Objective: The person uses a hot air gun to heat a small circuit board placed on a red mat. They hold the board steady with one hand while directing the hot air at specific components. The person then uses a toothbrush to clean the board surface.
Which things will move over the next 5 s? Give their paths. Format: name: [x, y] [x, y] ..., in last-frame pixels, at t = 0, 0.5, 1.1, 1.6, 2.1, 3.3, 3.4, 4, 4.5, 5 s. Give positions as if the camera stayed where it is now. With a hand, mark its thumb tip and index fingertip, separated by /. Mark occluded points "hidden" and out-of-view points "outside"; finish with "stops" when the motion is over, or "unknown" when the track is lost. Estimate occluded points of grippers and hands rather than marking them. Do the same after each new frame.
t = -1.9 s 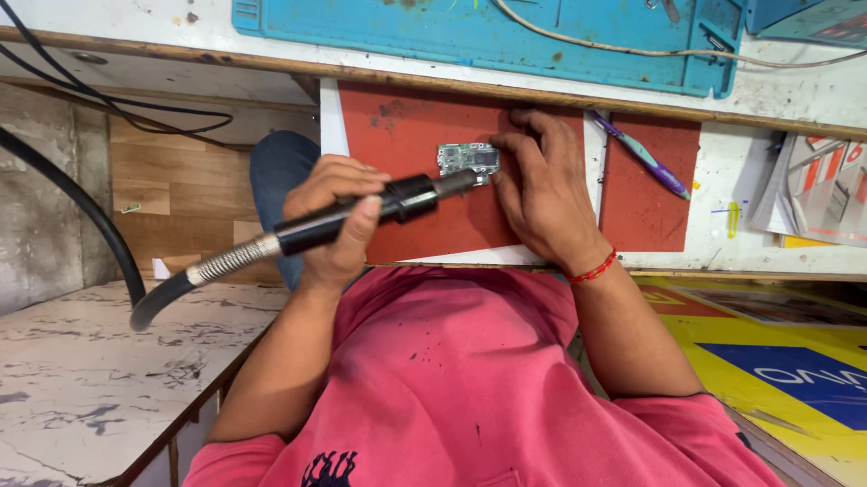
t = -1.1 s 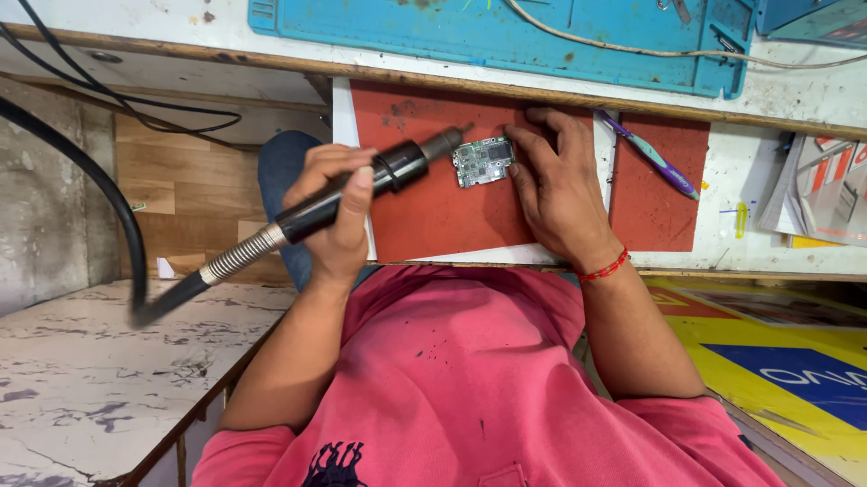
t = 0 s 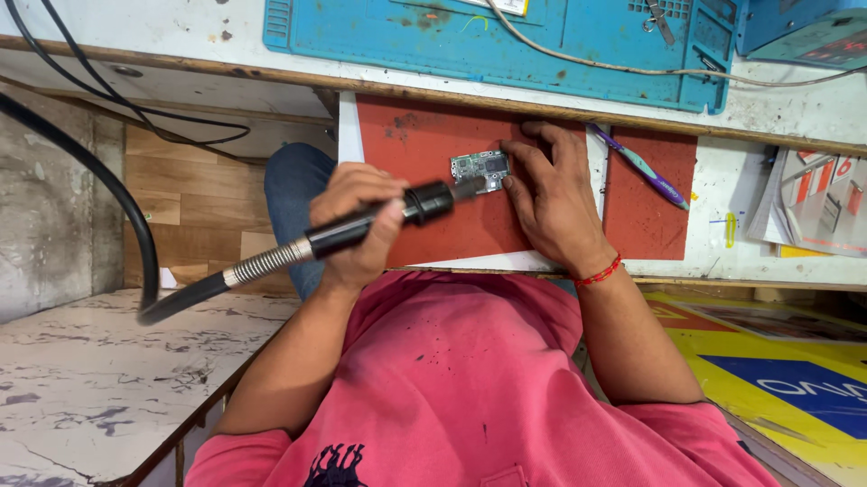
black hot air gun: [373, 223] [359, 209] [373, 224] [373, 221] [379, 218] [379, 228] [364, 208] [380, 227] [362, 213] [369, 212]
left hand: [400, 201]/[396, 193] [378, 182]/[378, 177] [401, 205]/[395, 196] [405, 206]/[398, 197] [415, 208]/[406, 189] [408, 211]/[406, 198] [381, 192]/[381, 181] [407, 214]/[403, 197] [378, 190]/[380, 181] [396, 193]/[390, 185]

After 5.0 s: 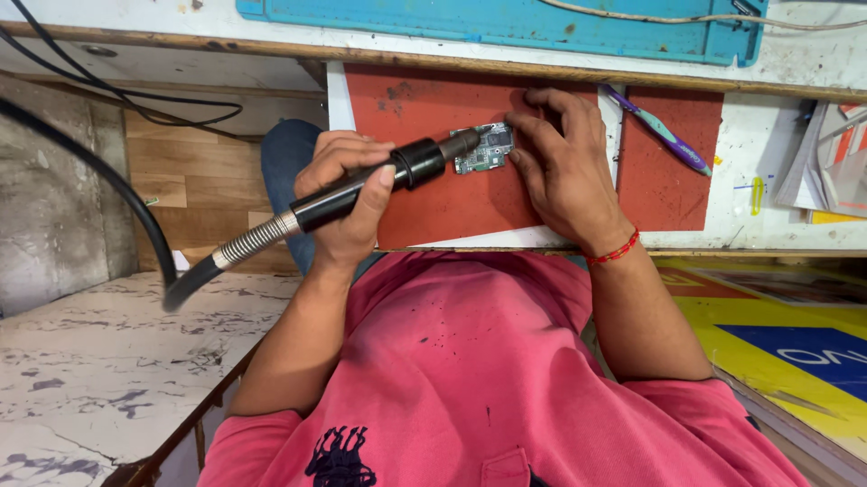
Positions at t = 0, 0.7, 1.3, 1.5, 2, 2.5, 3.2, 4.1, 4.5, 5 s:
black hot air gun: [363, 189] [362, 191] [356, 196] [359, 193] [358, 217] [345, 211] [342, 200] [334, 191] [361, 210] [358, 196]
left hand: [391, 168]/[384, 160] [394, 177]/[388, 167] [380, 178]/[379, 168] [381, 176]/[381, 168] [377, 198]/[379, 188] [360, 193]/[360, 182] [359, 184]/[360, 172] [353, 164]/[346, 154] [387, 193]/[381, 176] [393, 176]/[380, 160]
right hand: [514, 154]/[511, 115] [511, 155]/[507, 116] [524, 221]/[546, 198] [533, 257]/[576, 246] [531, 274]/[569, 270] [520, 202]/[517, 158] [504, 176]/[500, 125] [514, 161]/[506, 105] [516, 146]/[509, 103] [512, 153]/[507, 111]

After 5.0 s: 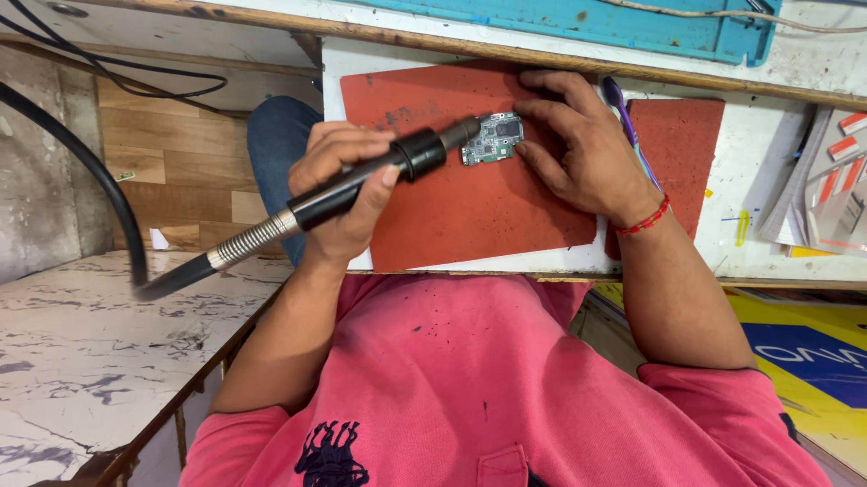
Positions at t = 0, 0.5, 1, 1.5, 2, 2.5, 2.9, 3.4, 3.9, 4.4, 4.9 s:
black hot air gun: [363, 184] [355, 193] [342, 220] [360, 233] [349, 222] [352, 223] [343, 217] [346, 221] [366, 225] [364, 216] [368, 215]
left hand: [401, 166]/[387, 148] [385, 173]/[377, 158] [370, 208]/[358, 186] [397, 224]/[376, 197] [380, 210]/[359, 185] [387, 212]/[366, 187] [374, 206]/[356, 183] [382, 208]/[363, 185] [406, 223]/[386, 194] [405, 209]/[382, 180] [410, 213]/[387, 181]

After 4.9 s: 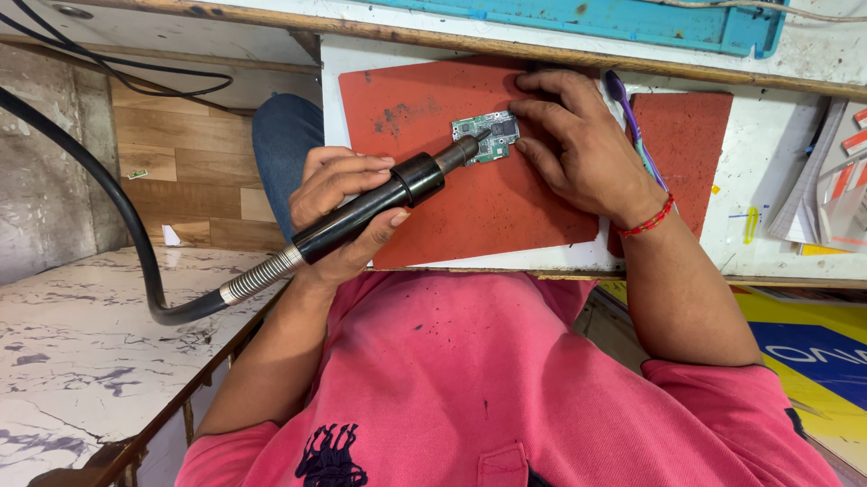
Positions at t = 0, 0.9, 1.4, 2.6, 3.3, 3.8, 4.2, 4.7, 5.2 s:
small green circuit board: [485, 137] [485, 137] [485, 137] [485, 137] [485, 137] [485, 137] [485, 137] [480, 143] [499, 120]
left hand: [409, 211]/[386, 178] [423, 224]/[399, 186] [425, 226]/[404, 187] [413, 215]/[393, 190] [401, 214]/[389, 194] [405, 221]/[391, 197] [403, 221]/[389, 197] [392, 209]/[378, 188] [396, 209]/[378, 185]
right hand: [521, 145]/[512, 104] [520, 146]/[512, 107] [517, 148]/[510, 112] [514, 155]/[505, 117] [510, 156]/[501, 116] [510, 156]/[501, 116] [511, 156]/[502, 117] [490, 186]/[486, 118] [512, 153]/[517, 96]

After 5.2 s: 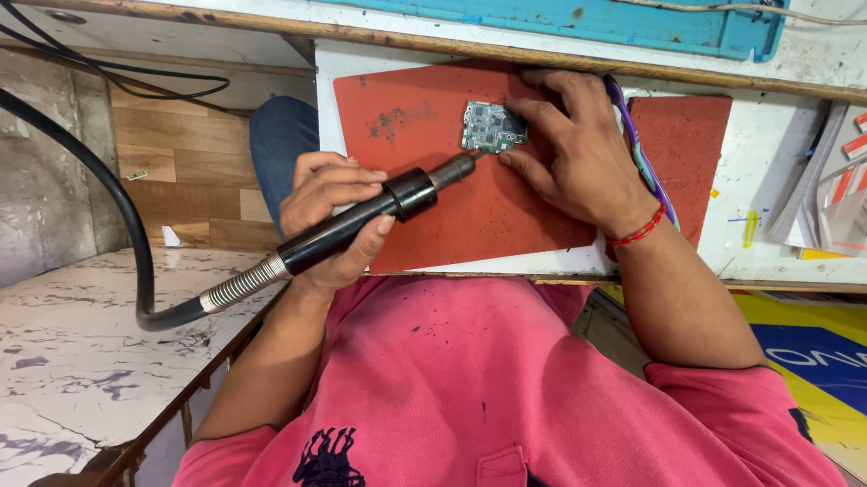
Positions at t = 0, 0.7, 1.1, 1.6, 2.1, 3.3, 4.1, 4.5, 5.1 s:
black hot air gun: [358, 223] [352, 216] [350, 212] [337, 208] [342, 233] [341, 219] [317, 217] [322, 224] [327, 234]
small green circuit board: [493, 127] [490, 143] [489, 143] [489, 141] [483, 143] [470, 132] stops
left hand: [392, 214]/[374, 190] [389, 207]/[373, 181] [386, 205]/[372, 181] [370, 190]/[352, 172] [376, 218]/[361, 197] [372, 202]/[359, 187] [346, 195]/[332, 184] [347, 204]/[334, 189] [357, 211]/[341, 195]
right hand: [509, 158]/[514, 102] [512, 168]/[504, 117] [512, 168]/[502, 117] [518, 163]/[500, 111] [520, 158]/[491, 110] [493, 155]/[488, 98] stops

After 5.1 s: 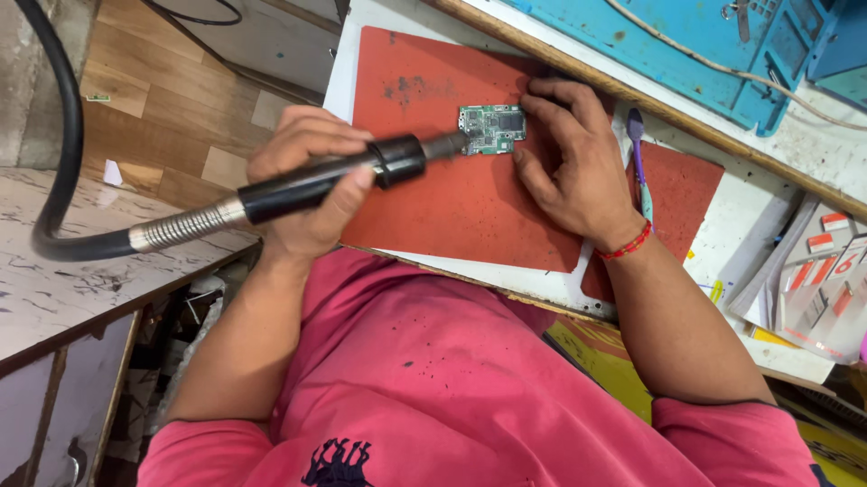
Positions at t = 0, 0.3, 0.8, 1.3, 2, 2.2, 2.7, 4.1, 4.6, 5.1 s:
black hot air gun: [332, 181] [316, 168] [323, 159] [335, 190] [341, 193] [336, 182] [344, 181] [354, 181] [340, 173] [340, 174]
left hand: [372, 164]/[357, 145] [365, 157]/[350, 147] [372, 145]/[356, 130] [376, 178]/[360, 155] [377, 182]/[364, 160] [372, 174]/[360, 149] [386, 181]/[368, 148] [397, 181]/[382, 146] [384, 168]/[368, 140] [393, 173]/[374, 147]

